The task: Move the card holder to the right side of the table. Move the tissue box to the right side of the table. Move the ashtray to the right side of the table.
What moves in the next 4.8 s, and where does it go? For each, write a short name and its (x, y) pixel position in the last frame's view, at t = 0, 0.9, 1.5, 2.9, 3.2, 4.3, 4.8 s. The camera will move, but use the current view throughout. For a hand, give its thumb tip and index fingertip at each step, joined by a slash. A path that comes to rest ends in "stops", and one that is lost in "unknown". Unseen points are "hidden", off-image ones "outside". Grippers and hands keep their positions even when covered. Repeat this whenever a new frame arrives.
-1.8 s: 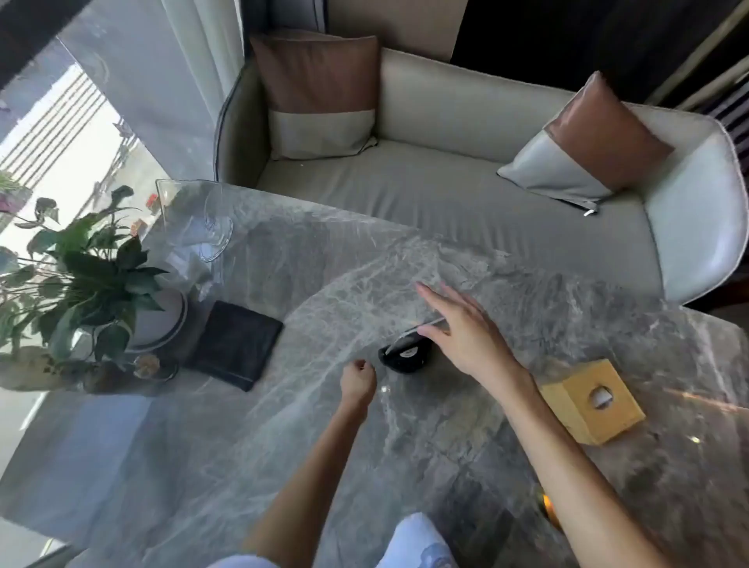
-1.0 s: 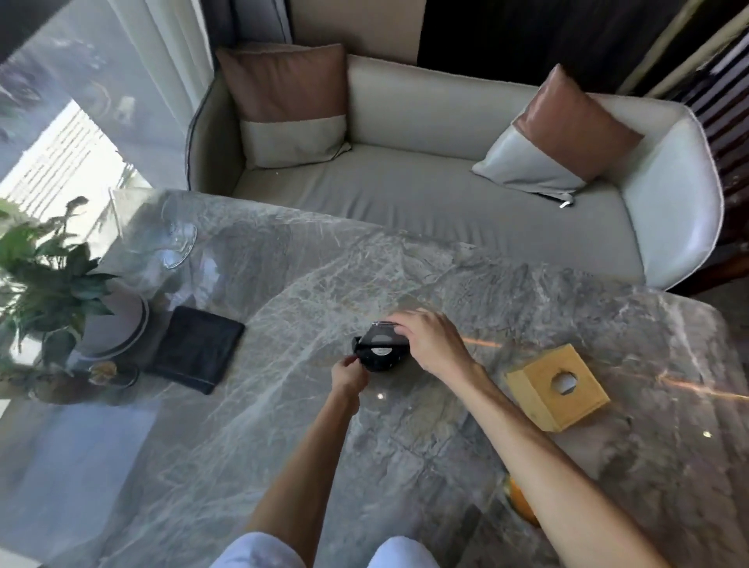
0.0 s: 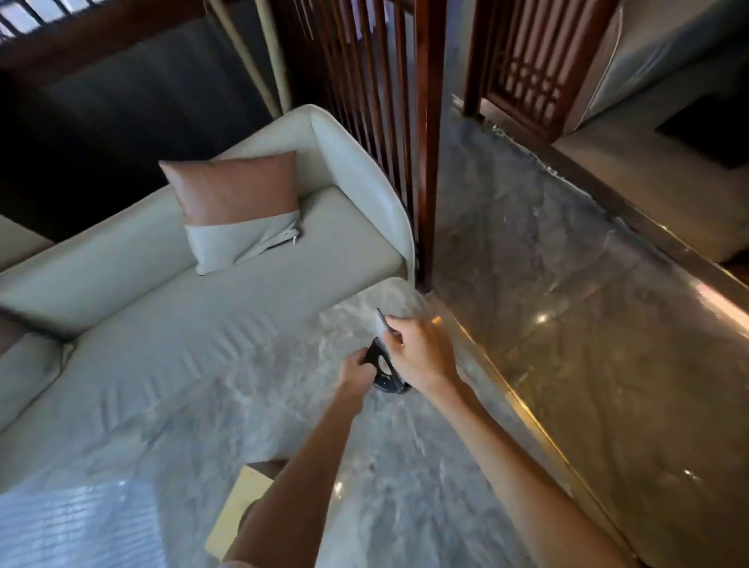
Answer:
yellow wooden tissue box: (242, 509) (242, 509) (242, 509) (311, 499) (429, 482) (450, 480) (450, 480)
left hand: (372, 371)/(383, 362) (303, 399)/(305, 374) outside (277, 543)/(271, 520) (398, 511)/(390, 492) outside outside
right hand: (389, 327)/(399, 341) (376, 363)/(388, 343) outside (342, 506)/(342, 473) (469, 503)/(470, 469) outside outside

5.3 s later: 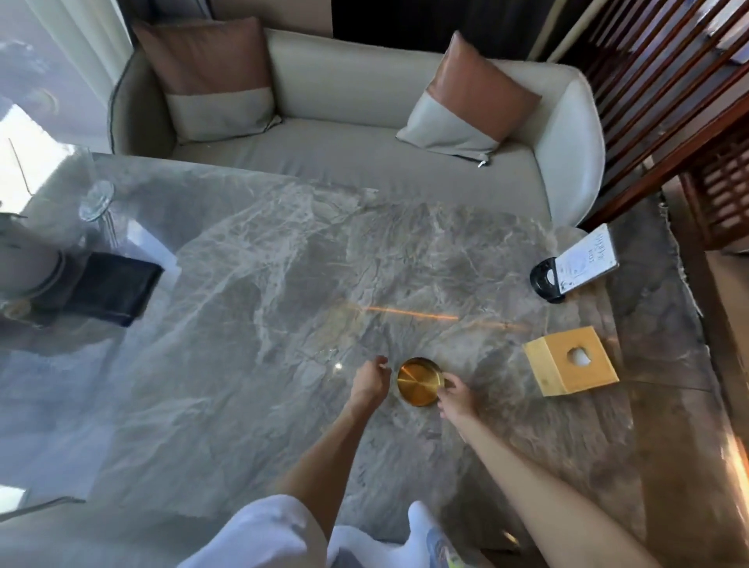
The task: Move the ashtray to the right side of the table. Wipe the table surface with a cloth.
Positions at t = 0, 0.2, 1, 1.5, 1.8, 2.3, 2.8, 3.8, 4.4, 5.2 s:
round gold ashtray: (419, 382) (423, 391) (569, 492) (549, 456) stops
dark blue cloth: (114, 288) (114, 288) (114, 288) (114, 288) (114, 288) (114, 288) (114, 288) (108, 281) (203, 274) (450, 297)
left hand: (385, 370)/(387, 366) (399, 394)/(409, 384) (554, 480)/(559, 478) (498, 445)/(492, 432) (396, 437)/(398, 418) (216, 473)/(224, 459) (178, 415)/(186, 417) (84, 294)/(88, 307) (177, 295)/(182, 292) (237, 317)/(225, 296)
right hand: (437, 389)/(438, 379) (442, 403)/(437, 387) (600, 522)/(597, 505) (597, 478)/(594, 464) (488, 450)/(483, 439) (315, 460)/(319, 451) (289, 400)/(295, 394) (94, 291)/(103, 280) (204, 271)/(172, 275) (433, 290)/(446, 298)

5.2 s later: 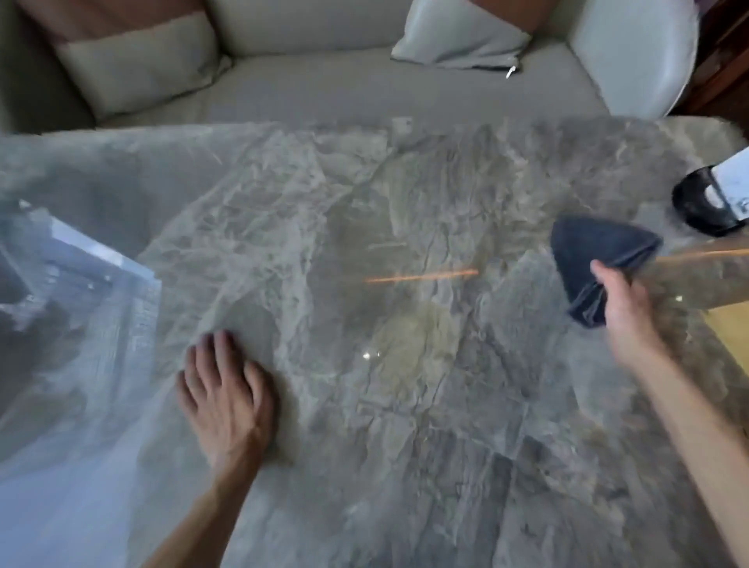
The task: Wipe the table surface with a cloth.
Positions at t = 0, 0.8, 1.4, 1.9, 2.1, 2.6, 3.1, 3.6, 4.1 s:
dark blue cloth: (599, 262) (432, 292) (437, 353) (431, 325) (398, 305) (398, 356) (353, 377) (469, 333) (445, 265)
right hand: (594, 257)/(586, 265) (426, 307)/(418, 284) (419, 362)/(434, 352) (411, 316)/(428, 312) (388, 313)/(383, 295) (386, 371)/(392, 332) (312, 353)/(353, 324) (423, 314)/(453, 286) (405, 257)/(422, 227)

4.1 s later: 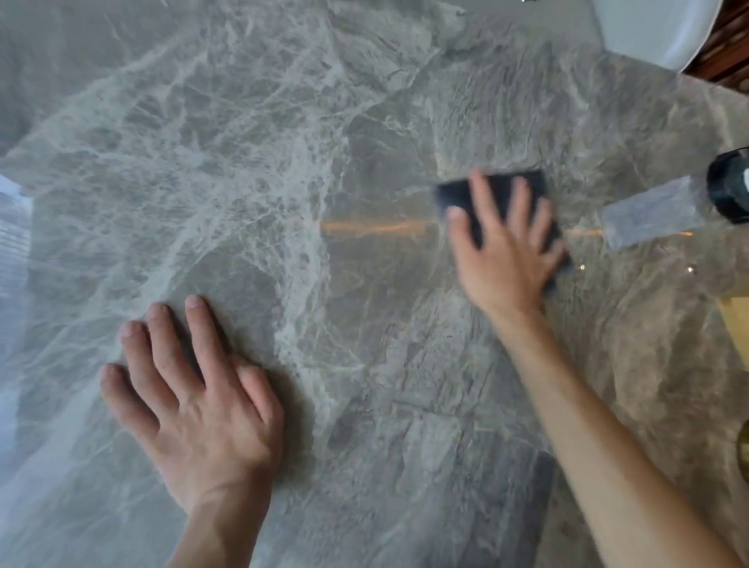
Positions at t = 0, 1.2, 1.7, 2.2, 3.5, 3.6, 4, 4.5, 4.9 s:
dark blue cloth: (501, 227) (318, 220) (297, 232) (511, 288) (396, 306) (374, 443) (548, 254) (429, 534) outside
left hand: (235, 366)/(186, 308) (231, 360)/(191, 308) (233, 362)/(182, 309) (239, 361)/(189, 308) (234, 362)/(185, 311) (235, 364)/(184, 315) (233, 383)/(192, 325) outside outside
right hand: (459, 211)/(481, 172) (288, 254)/(273, 204) (251, 253)/(254, 202) (462, 273)/(465, 248) (365, 347)/(365, 295) (376, 509)/(336, 481) (527, 265)/(545, 232) outside outside

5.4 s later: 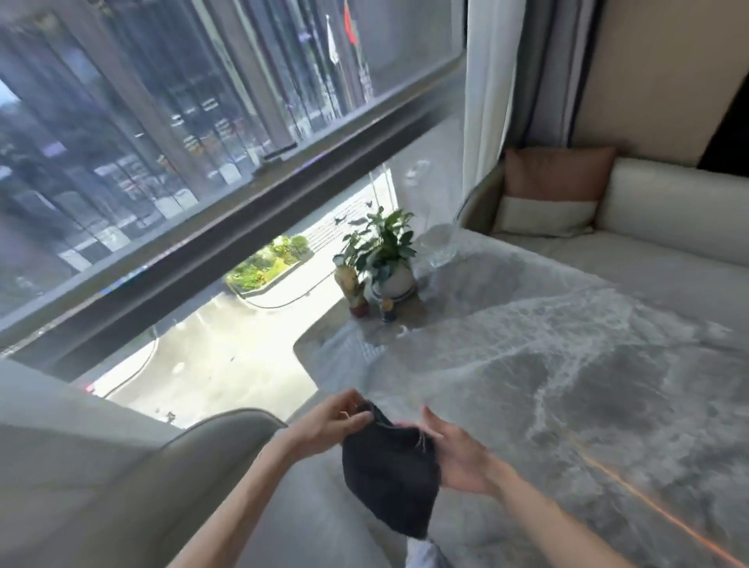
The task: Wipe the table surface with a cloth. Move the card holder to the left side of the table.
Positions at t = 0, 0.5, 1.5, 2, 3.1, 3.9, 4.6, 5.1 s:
dark blue cloth: (392, 472) (450, 367) (456, 316) stops
left hand: (373, 415)/(364, 416) (426, 332)/(425, 333) (417, 309)/(426, 310) (432, 345)/(438, 342) outside outside outside outside
right hand: (421, 405)/(388, 428) (466, 342)/(464, 343) (451, 335)/(453, 319) (516, 400)/(524, 401) outside outside outside outside

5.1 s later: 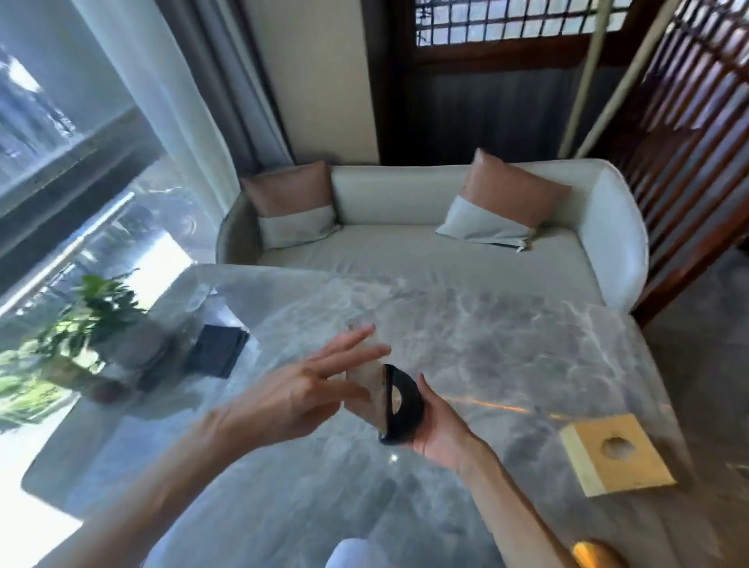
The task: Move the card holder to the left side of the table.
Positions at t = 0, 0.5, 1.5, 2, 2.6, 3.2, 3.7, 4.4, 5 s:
card holder with black round base: (384, 398) (261, 462) (171, 438) (149, 432) (137, 426) (141, 426) (139, 424) (138, 432) hidden
left hand: (344, 387)/(375, 391) (142, 440)/(158, 429) (32, 401)/(50, 394) (28, 388)/(49, 386) (17, 386)/(46, 381) (24, 405)/(50, 386) (16, 406)/(48, 386) (10, 413)/(46, 395) (34, 380)/(53, 362)
right hand: (416, 375)/(382, 386) (279, 458)/(252, 475) (159, 412)/(166, 427) (134, 401)/(125, 414) (118, 391)/(117, 408) (118, 389)/(116, 405) (118, 388)/(119, 405) (119, 396)/(122, 413) (135, 388)/(167, 382)

